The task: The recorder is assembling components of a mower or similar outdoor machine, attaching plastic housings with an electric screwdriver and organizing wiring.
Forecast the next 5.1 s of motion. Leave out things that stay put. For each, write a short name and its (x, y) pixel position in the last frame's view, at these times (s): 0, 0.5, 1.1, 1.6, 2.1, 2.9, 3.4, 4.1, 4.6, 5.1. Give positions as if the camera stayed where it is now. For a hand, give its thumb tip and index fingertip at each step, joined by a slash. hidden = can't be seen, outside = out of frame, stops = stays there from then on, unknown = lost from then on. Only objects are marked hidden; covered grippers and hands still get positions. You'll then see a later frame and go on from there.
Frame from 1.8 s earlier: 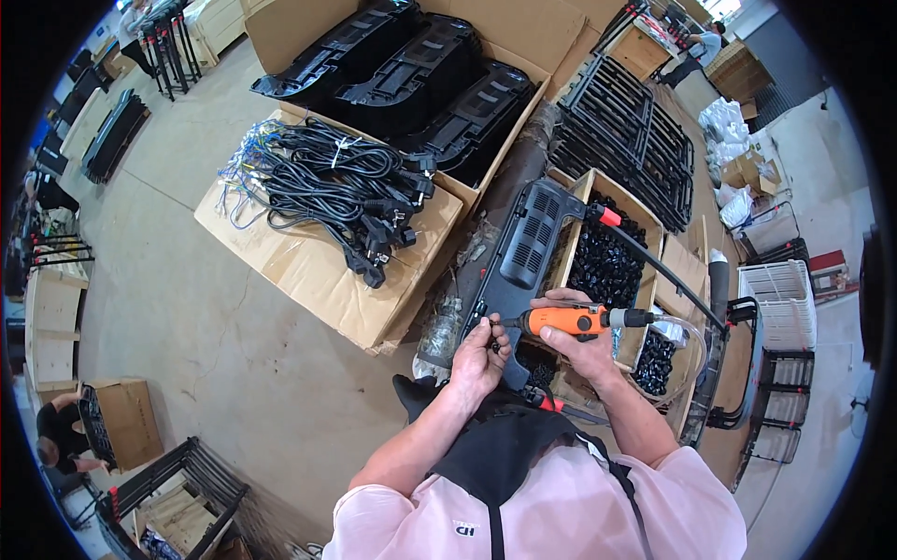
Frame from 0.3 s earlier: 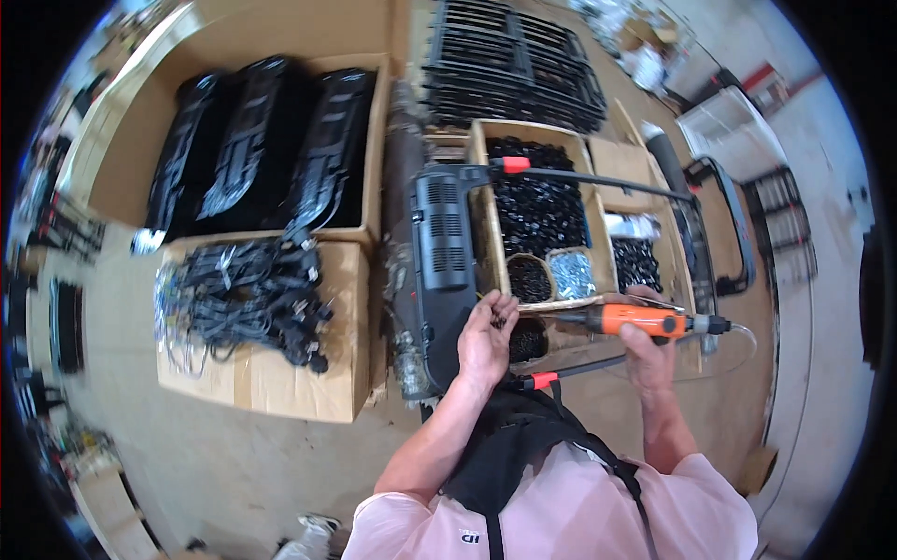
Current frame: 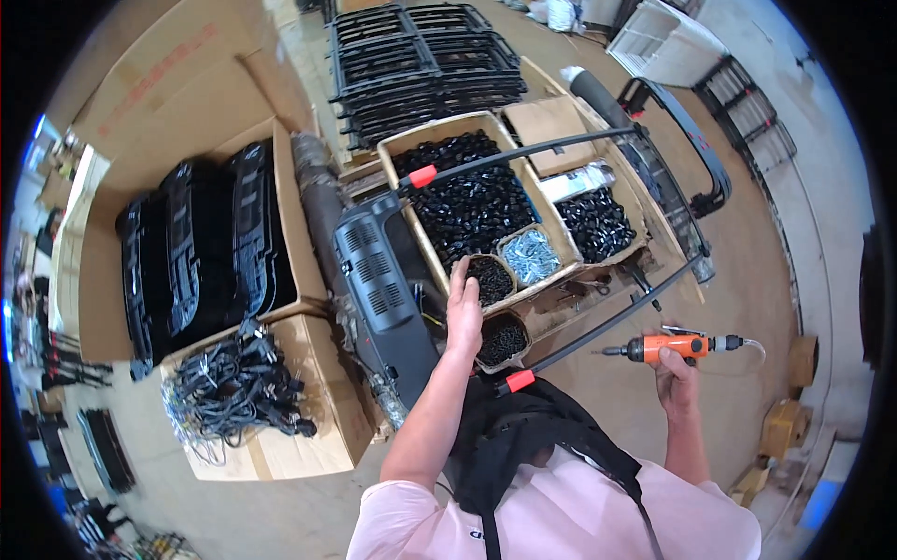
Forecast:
orange electric screwdriver: (673, 347) (585, 327) (550, 309) stops
black tube frame with vented housing: (385, 301) (380, 305) (385, 311) (398, 308) (356, 378) outside (296, 481) (287, 472) stops
left hand: (474, 283)/(473, 264) (526, 358)/(507, 371) (520, 358)/(505, 374) (552, 381)/(541, 379) (504, 410)/(516, 395) outside (259, 484)/(253, 484) (384, 474)/(387, 476) (405, 446)/(408, 446) (464, 417)/(451, 418)
right hand: (665, 351)/(666, 321) (576, 322)/(573, 325) (606, 341)/(597, 343) (491, 160)/(498, 155) (509, 125)/(515, 122) outside (421, 454)/(408, 449) (488, 442)/(488, 427) (576, 378)/(575, 369) (729, 200)/(731, 199)

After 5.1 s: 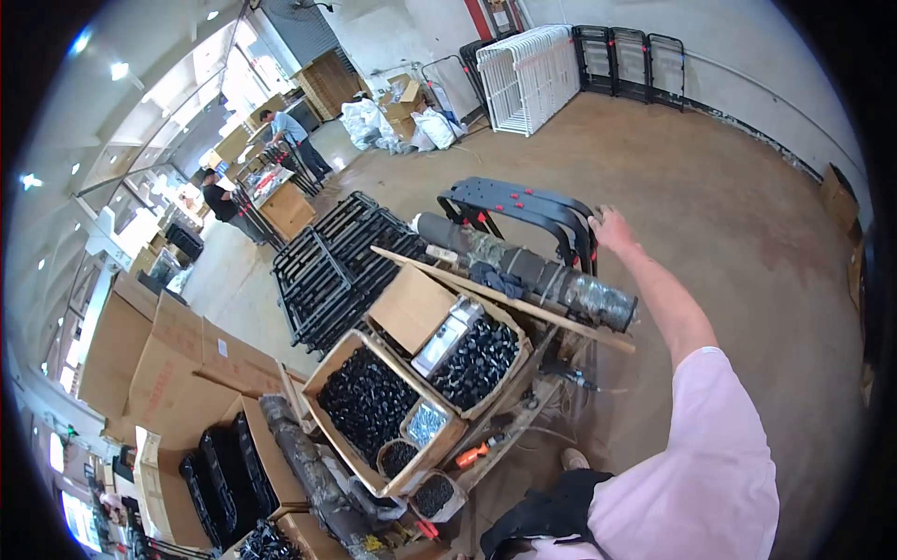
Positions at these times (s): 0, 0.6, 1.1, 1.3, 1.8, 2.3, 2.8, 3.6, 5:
black tube frame with red clips: (540, 196) (545, 180) (618, 257) (673, 291) (639, 310) (337, 461) (327, 515) (332, 524) (406, 324)
black pneumatic drill: (572, 375) (572, 375) (572, 375) (572, 375) (572, 375) (572, 375) (572, 375) (564, 368) (630, 290)
left hand: (459, 553)/(457, 556) (449, 480)/(445, 478) (630, 282)/(632, 289) (672, 308)/(675, 325) (648, 372)/(637, 385) (371, 485)/(377, 484) (358, 529)/(364, 533) (349, 535)/(341, 541) (621, 257)/(628, 263)
right hand: (592, 218)/(598, 210) (588, 206)/(597, 208) (664, 307)/(663, 319) (705, 376)/(695, 384) (656, 406)/(640, 409) (689, 297)/(684, 303) (588, 325)/(594, 332) (567, 380)/(571, 354) (624, 293)/(638, 295)

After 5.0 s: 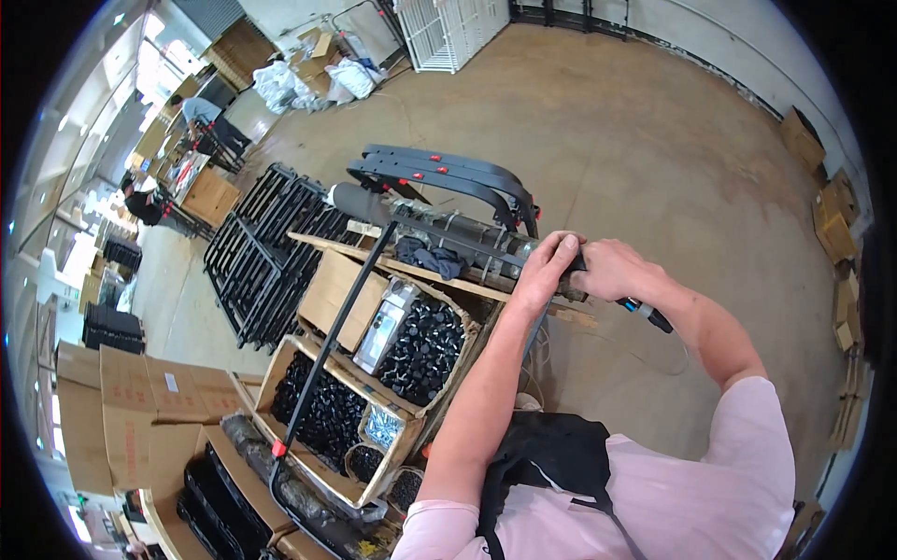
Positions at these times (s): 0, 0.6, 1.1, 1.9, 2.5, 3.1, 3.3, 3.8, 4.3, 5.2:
black pneumatic drill: (586, 273) (579, 272) (576, 275) (559, 248) (376, 191) (375, 195) (375, 195) (379, 197) (382, 191) (342, 481)
left hand: (574, 241)/(583, 241) (576, 250)/(576, 249) (574, 251)/(576, 250) (549, 218)/(553, 220) (359, 171)/(367, 175) (357, 175)/(366, 179) (360, 177)/(368, 180) (364, 179)/(372, 181) (356, 213)/(360, 218) (323, 472)/(338, 478)
right hand: (579, 281)/(597, 279) (572, 282)/(588, 285) (574, 291)/(579, 290) (547, 264)/(557, 263) (372, 200)/(388, 205) (374, 202)/(390, 206) (374, 204)/(392, 206) (384, 210)/(396, 213) (381, 209)/(389, 208) (361, 484)/(331, 470)

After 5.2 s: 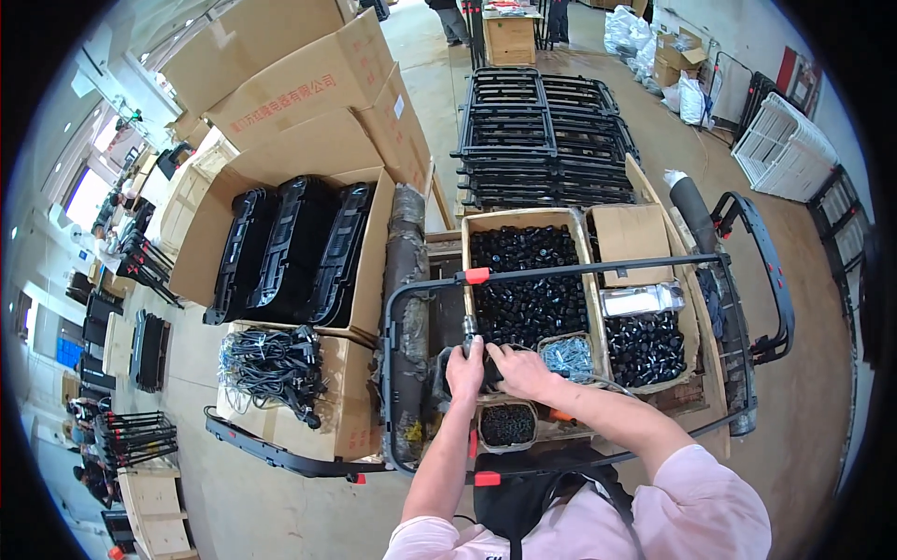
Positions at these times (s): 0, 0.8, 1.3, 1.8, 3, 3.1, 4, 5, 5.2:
black pneumatic drill: (485, 364) (475, 345) (476, 339) (477, 337) (489, 350) (488, 347) (488, 347) (490, 338) (490, 336)
left hand: (478, 338)/(471, 353) (473, 324)/(463, 337) (474, 319)/(461, 331) (480, 317)/(457, 330) (492, 329)/(472, 338) (492, 328)/(472, 338) (491, 327)/(471, 336) (493, 318)/(471, 324) (493, 315)/(471, 322)
right hand: (500, 384)/(495, 347) (487, 367)/(488, 334) (487, 364)/(488, 322) (492, 361)/(486, 337) (501, 375)/(504, 343) (501, 375)/(505, 341) (500, 371)/(504, 339) (501, 363)/(505, 323) (501, 361)/(501, 328)

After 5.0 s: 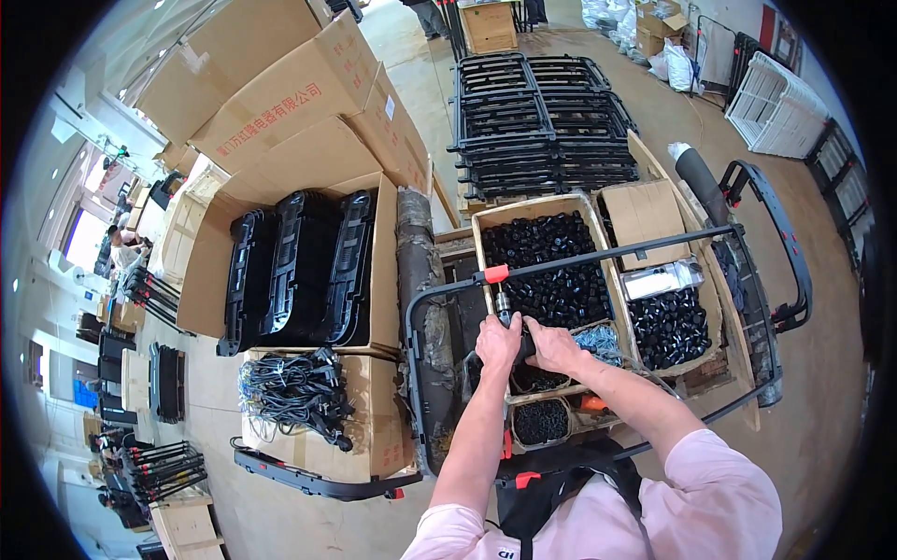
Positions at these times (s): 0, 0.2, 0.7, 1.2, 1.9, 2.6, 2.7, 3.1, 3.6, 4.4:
black pneumatic drill: (516, 336) (516, 334) (518, 335) (519, 340) (547, 491) (528, 511) (526, 510) (526, 504) (525, 500) (527, 511)
left hand: (518, 315)/(495, 323) (517, 312)/(495, 321) (519, 317)/(497, 325) (522, 322)/(499, 330) (545, 483)/(533, 483) (524, 500)/(518, 504) (523, 499)/(516, 501) (523, 496)/(515, 498) (522, 489)/(514, 491) (526, 501)/(520, 503)
right hand: (531, 360)/(530, 319) (530, 358)/(526, 324) (531, 363)/(525, 336) (532, 368)/(528, 342) (559, 512)/(551, 486) (539, 534)/(536, 508) (537, 533)/(535, 507) (533, 530)/(535, 503) (534, 527)/(532, 508) (537, 536)/(538, 518)

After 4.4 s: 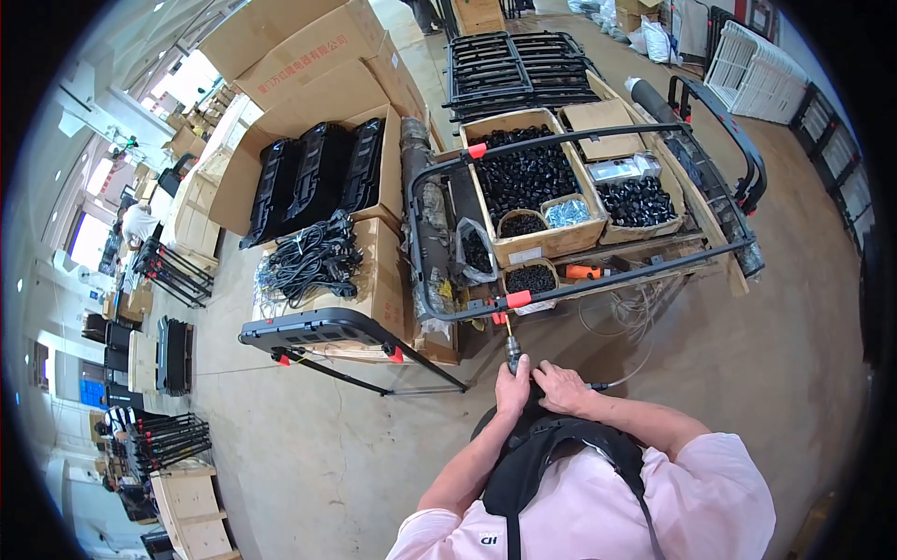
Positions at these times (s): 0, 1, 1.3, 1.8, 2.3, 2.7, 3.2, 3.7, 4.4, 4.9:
black pneumatic drill: (528, 379) (541, 363) (541, 362) (542, 370) (563, 378) (661, 299) (669, 266) (680, 263) stops
black threaded knob: hidden hidden hidden hidden hidden hidden hidden (618, 211) (663, 117) (671, 126)
black threaded knob: hidden hidden hidden hidden hidden hidden hidden hidden (658, 208) (717, 219)
left hand: (525, 355)/(521, 368) (537, 343)/(528, 355) (537, 340)/(527, 351) (540, 346)/(531, 357) (558, 358)/(553, 369) (616, 297)/(615, 297) (613, 221)/(615, 215) (622, 212)/(617, 210) (670, 119)/(664, 118) (671, 126)/(673, 123)
right hand: (541, 402)/(540, 377) (551, 389)/(550, 352) (552, 386)/(550, 356) (556, 385)/(552, 370) (574, 399)/(572, 373) (656, 323)/(667, 304) (670, 281)/(677, 267) (699, 267)/(696, 267) (657, 223)/(656, 219) (716, 224)/(713, 216)

